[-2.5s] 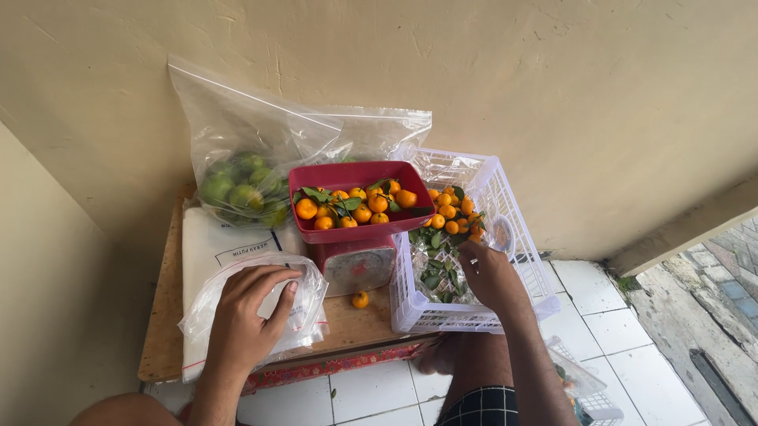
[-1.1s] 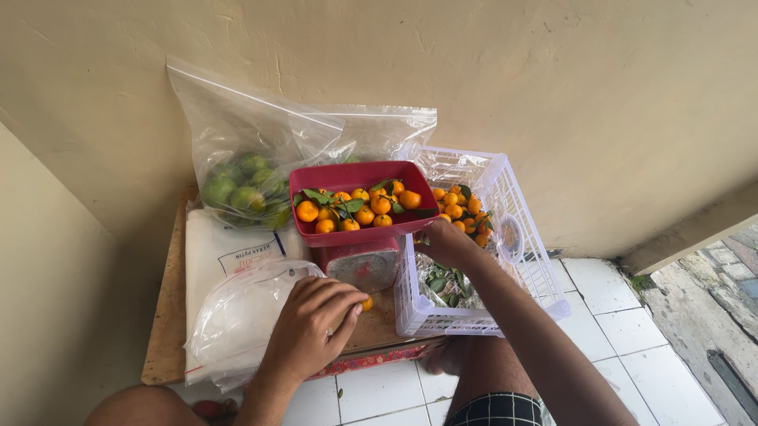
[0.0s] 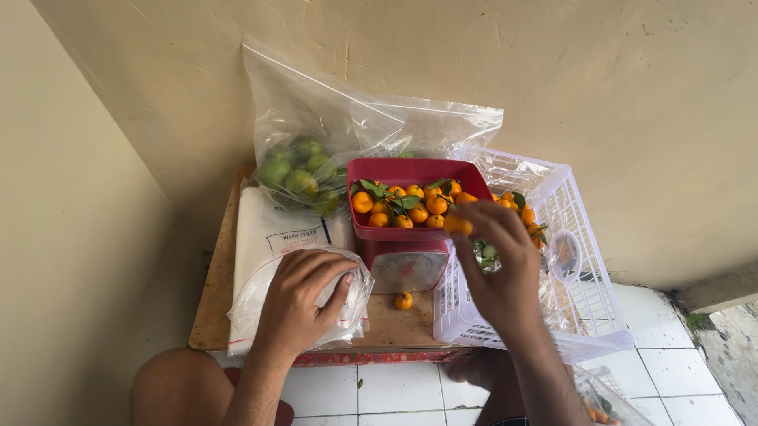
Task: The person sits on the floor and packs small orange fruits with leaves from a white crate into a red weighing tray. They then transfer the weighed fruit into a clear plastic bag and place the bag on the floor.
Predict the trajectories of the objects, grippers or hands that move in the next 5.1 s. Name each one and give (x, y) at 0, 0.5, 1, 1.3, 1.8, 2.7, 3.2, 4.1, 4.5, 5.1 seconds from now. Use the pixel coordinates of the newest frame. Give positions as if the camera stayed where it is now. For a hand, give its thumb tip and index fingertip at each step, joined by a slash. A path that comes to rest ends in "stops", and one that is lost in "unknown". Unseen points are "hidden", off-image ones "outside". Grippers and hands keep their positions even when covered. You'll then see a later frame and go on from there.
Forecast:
clear round plastic container: (313, 290) (304, 290) (311, 278) (314, 274) (311, 270) (313, 276) stops
small orange with stem: hidden hidden hidden hidden hidden (430, 196) (334, 235) (272, 273) stops
left hand: (348, 276)/(356, 266) (283, 301)/(280, 302) (255, 294)/(269, 256) (254, 293)/(266, 251) (272, 284)/(261, 256) (254, 271)/(259, 259) (250, 271)/(259, 259) (245, 271)/(253, 241) (252, 270)/(258, 250) (259, 269)/(260, 253)
right hand: (455, 234)/(450, 212) (358, 300)/(343, 290) (321, 298)/(295, 284) (319, 312)/(297, 258) (315, 304)/(299, 271) (409, 195)/(402, 192) (350, 226)/(339, 219) (273, 271)/(265, 268) (320, 245)/(303, 232) (373, 199)/(364, 177)

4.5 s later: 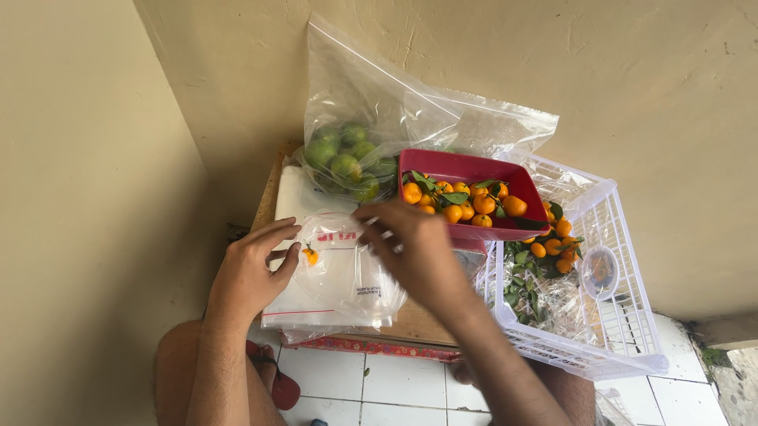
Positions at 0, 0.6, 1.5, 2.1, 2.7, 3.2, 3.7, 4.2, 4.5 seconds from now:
small orange with leaf: (411, 192) (414, 179) (335, 261) (309, 278) (312, 273) stops
small orange with two leaves: hidden hidden (422, 200) (422, 200) (422, 200) (426, 167) (329, 258) (326, 252) (326, 252)
left hand: (293, 247)/(301, 228) (299, 247)/(302, 232) (293, 248)/(298, 230) (292, 244)/(298, 229) (299, 241)/(302, 228) (296, 241)/(301, 234) (297, 243)/(301, 234) (297, 242)/(301, 235) (320, 241)/(327, 229)
right hand: (369, 230)/(354, 216) (425, 191)/(418, 168) (346, 276)/(330, 256) (331, 288)/(305, 276) (439, 194)/(429, 185) (442, 167)/(437, 162) (339, 254)/(333, 250) (350, 254)/(341, 245) (444, 276)/(439, 265)

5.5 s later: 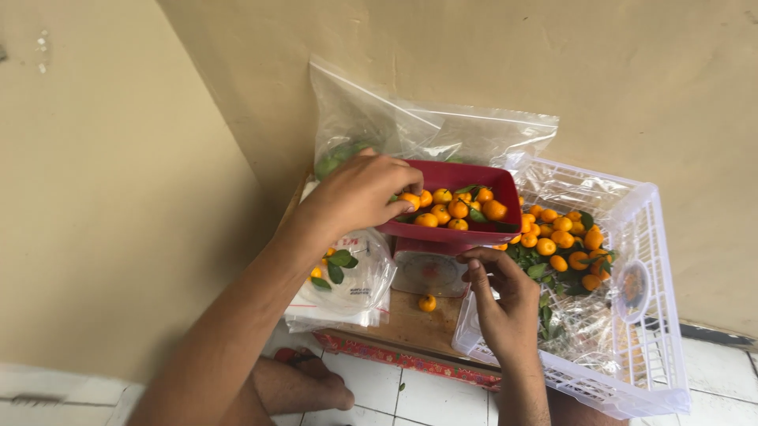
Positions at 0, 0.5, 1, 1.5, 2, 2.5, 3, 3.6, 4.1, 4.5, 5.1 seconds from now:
small orange: (409, 202) (331, 275) (328, 273) hidden hidden hidden hidden hidden hidden hidden hidden
small orange with broad leaf: (402, 192) (402, 192) (402, 192) (411, 196) (421, 200) (334, 280) (347, 279) stops
small orange with small leaf: (424, 198) (424, 198) (424, 198) (424, 198) (424, 198) (424, 198) (424, 198) (403, 195) (408, 192) (350, 285) (349, 260)
left hand: (406, 211)/(405, 203) (323, 277)/(332, 271) (337, 255)/(329, 258) (418, 191)/(421, 193) (418, 186)/(424, 192) (331, 273)/(337, 275) (340, 270)/(345, 263) (403, 182)/(405, 183) (398, 181)/(401, 186) (335, 270)/(338, 283) (341, 252)/(344, 259)
right hand: (472, 263)/(463, 262) (457, 266)/(448, 264) (459, 266)/(448, 265) (464, 268)/(451, 267) (463, 271)/(450, 269) (458, 272)/(446, 271) stops

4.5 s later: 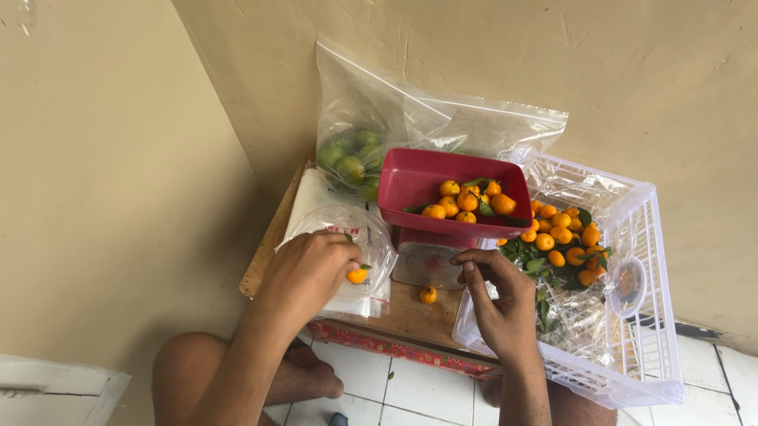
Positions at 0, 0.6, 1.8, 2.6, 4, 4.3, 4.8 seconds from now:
small orange with small leaf: (356, 275) (350, 250) hidden hidden hidden hidden hidden
small orange: (434, 212) (434, 212) (435, 210) (300, 230) (363, 242) (367, 240) hidden
small orange: (467, 201) (467, 201) (471, 200) (338, 259) (362, 262) (362, 262) hidden
left hand: (341, 258)/(344, 272) (342, 240)/(345, 247) (426, 209)/(440, 208) (283, 229)/(297, 221) (351, 238)/(360, 240) (360, 246)/(362, 248) (422, 211)/(411, 213)
right hand: (468, 263)/(455, 264) (468, 264)/(456, 264) (479, 191)/(475, 188) (350, 260)/(343, 255) (409, 276)/(404, 276) (431, 280)/(424, 278) (500, 254)/(490, 254)

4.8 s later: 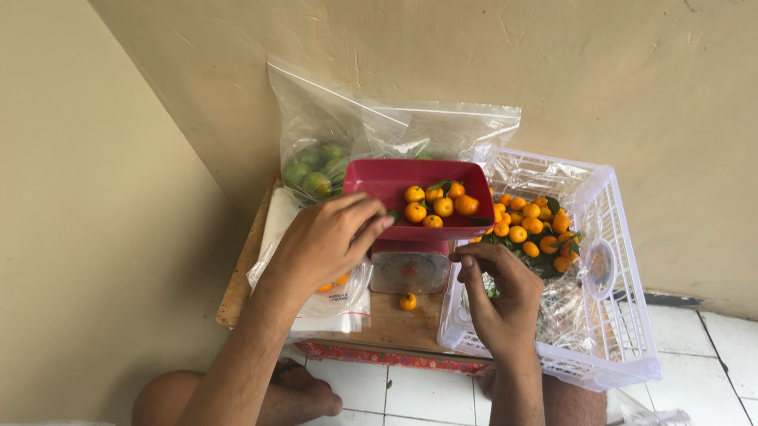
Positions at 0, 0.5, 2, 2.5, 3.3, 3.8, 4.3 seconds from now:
small orange: (415, 212) (421, 212) (335, 278) (336, 259) stops
small orange: (415, 194) (415, 194) (415, 194) (415, 194) (330, 230) (349, 274) (342, 280)
left hand: (386, 222)/(376, 224) (419, 200)/(420, 202) (354, 278)/(352, 278) (283, 275)/(285, 271) (307, 277)/(309, 270) (295, 285)/(296, 279) (302, 285)/(309, 277)
right hand: (465, 257)/(457, 257) (486, 251)/(478, 250) (477, 255)/(466, 253) (455, 229)/(444, 225) (343, 229)/(336, 221) (369, 276)/(355, 274) (409, 277)/(405, 259)

